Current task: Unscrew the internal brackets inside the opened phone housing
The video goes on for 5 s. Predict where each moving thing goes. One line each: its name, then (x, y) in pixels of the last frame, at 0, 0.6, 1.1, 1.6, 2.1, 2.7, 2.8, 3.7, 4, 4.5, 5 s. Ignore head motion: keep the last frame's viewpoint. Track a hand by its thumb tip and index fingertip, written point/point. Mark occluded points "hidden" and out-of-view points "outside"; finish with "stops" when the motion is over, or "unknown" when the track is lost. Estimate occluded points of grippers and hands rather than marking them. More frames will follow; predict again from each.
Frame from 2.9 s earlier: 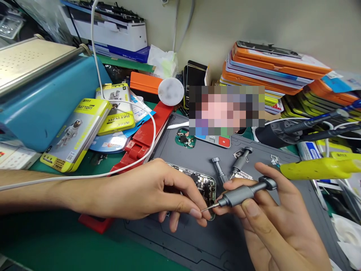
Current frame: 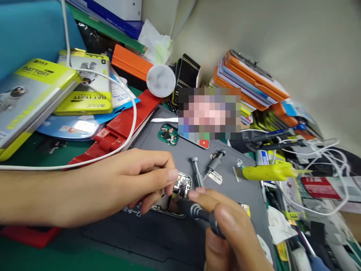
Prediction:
left hand: (182, 175)/(159, 199) (187, 180)/(166, 200) (184, 177)/(165, 200) (187, 181)/(158, 203) (191, 180)/(156, 196) (190, 173)/(152, 191) (189, 173)/(152, 190) (185, 168)/(159, 186) (189, 180)/(160, 194) (184, 189)/(152, 198) (182, 180)/(166, 188)
right hand: (201, 218)/(210, 210) (221, 221)/(237, 215) (211, 216)/(223, 213) (210, 216)/(225, 209) (208, 214)/(229, 209) (205, 215)/(226, 205) (207, 215)/(229, 204) (207, 218)/(233, 210) (205, 218)/(225, 206) (207, 222)/(230, 211) (199, 214)/(232, 206)

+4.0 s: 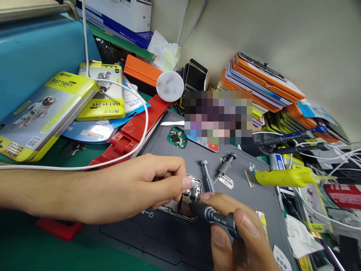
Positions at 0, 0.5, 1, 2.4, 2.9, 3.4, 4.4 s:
gray precision screwdriver: (210, 215) (211, 215) (214, 214) (250, 211) (244, 209) (242, 204) (235, 200)
left hand: (200, 183)/(171, 197) (195, 193)/(163, 201) (193, 183)/(177, 191) (194, 211)/(192, 216) (193, 210)/(189, 212) (195, 215)/(192, 214) (194, 220)/(192, 218)
right hand: (216, 224)/(240, 211) (218, 228)/(245, 216) (210, 220)/(247, 211) (243, 213)/(282, 183) (238, 211)/(272, 180) (237, 205)/(265, 172) (236, 202)/(251, 168)

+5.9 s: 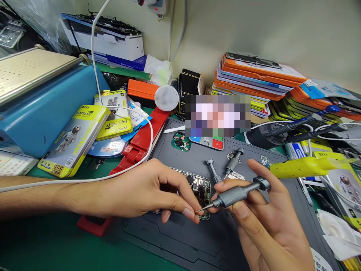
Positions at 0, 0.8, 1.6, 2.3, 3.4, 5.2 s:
left hand: (198, 215)/(198, 214) (199, 213)/(198, 215) (198, 215)/(198, 214) (199, 212)/(198, 213) (195, 174)/(191, 194) (197, 186)/(191, 206)
right hand: (239, 195)/(250, 161) (236, 192)/(247, 161) (233, 190)/(243, 159) (233, 188)/(244, 160) unknown

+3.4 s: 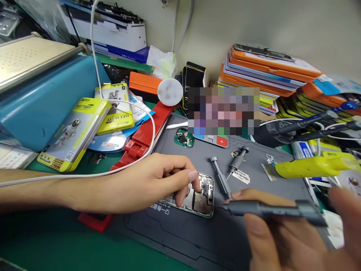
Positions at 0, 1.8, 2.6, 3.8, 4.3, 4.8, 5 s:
gray precision screwdriver: hidden hidden (225, 210) (227, 215) (228, 214) (251, 222) (264, 222)
left hand: (200, 171)/(195, 192) (202, 184)/(195, 204) (202, 186)/(195, 205) (196, 212)/(207, 200) (198, 201)/(202, 205) (198, 206)/(202, 214) (199, 202)/(195, 208)

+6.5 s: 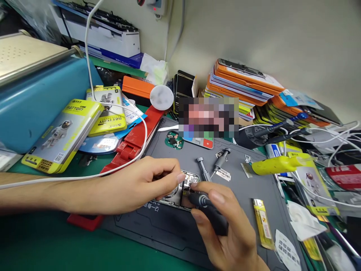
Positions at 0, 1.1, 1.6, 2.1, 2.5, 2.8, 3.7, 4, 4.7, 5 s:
gray precision screwdriver: (203, 202) (204, 200) (234, 209) (232, 198) (212, 192) (209, 191) (208, 190) (226, 188) (232, 194) (220, 191)
left hand: (186, 180)/(165, 191) (192, 187)/(181, 191) (186, 194)/(189, 198) (182, 213)/(185, 217) (174, 226)/(172, 228) (172, 225)/(168, 230) (177, 218)/(175, 228) (187, 193)/(183, 199) (179, 213)/(183, 216) (175, 222)/(175, 223)
right hand: (203, 208)/(212, 191) (203, 209)/(218, 193) (223, 207)/(218, 191) (219, 201)/(259, 183) (204, 198)/(224, 177) (204, 198)/(223, 180) (208, 202)/(223, 178) (216, 194)/(244, 167) (220, 199)/(256, 178) (212, 196)/(235, 173)

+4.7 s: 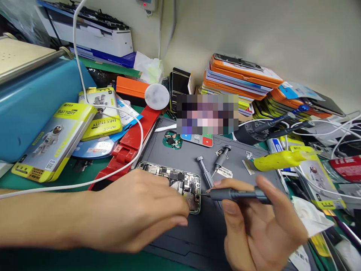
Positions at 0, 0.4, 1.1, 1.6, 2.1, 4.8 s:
gray precision screwdriver: (234, 195) (222, 192) (215, 193) (216, 192) (229, 193) (205, 193)
left hand: (179, 217)/(183, 221) (176, 228)/(176, 228) (176, 226)/(184, 220) (167, 225)/(178, 223) (162, 227)/(172, 228) unknown
right hand: (222, 199)/(259, 177) (213, 197)/(236, 172) (216, 209)/(226, 182) (209, 202)/(228, 177) (217, 193)/(254, 167) (216, 208)/(217, 180)

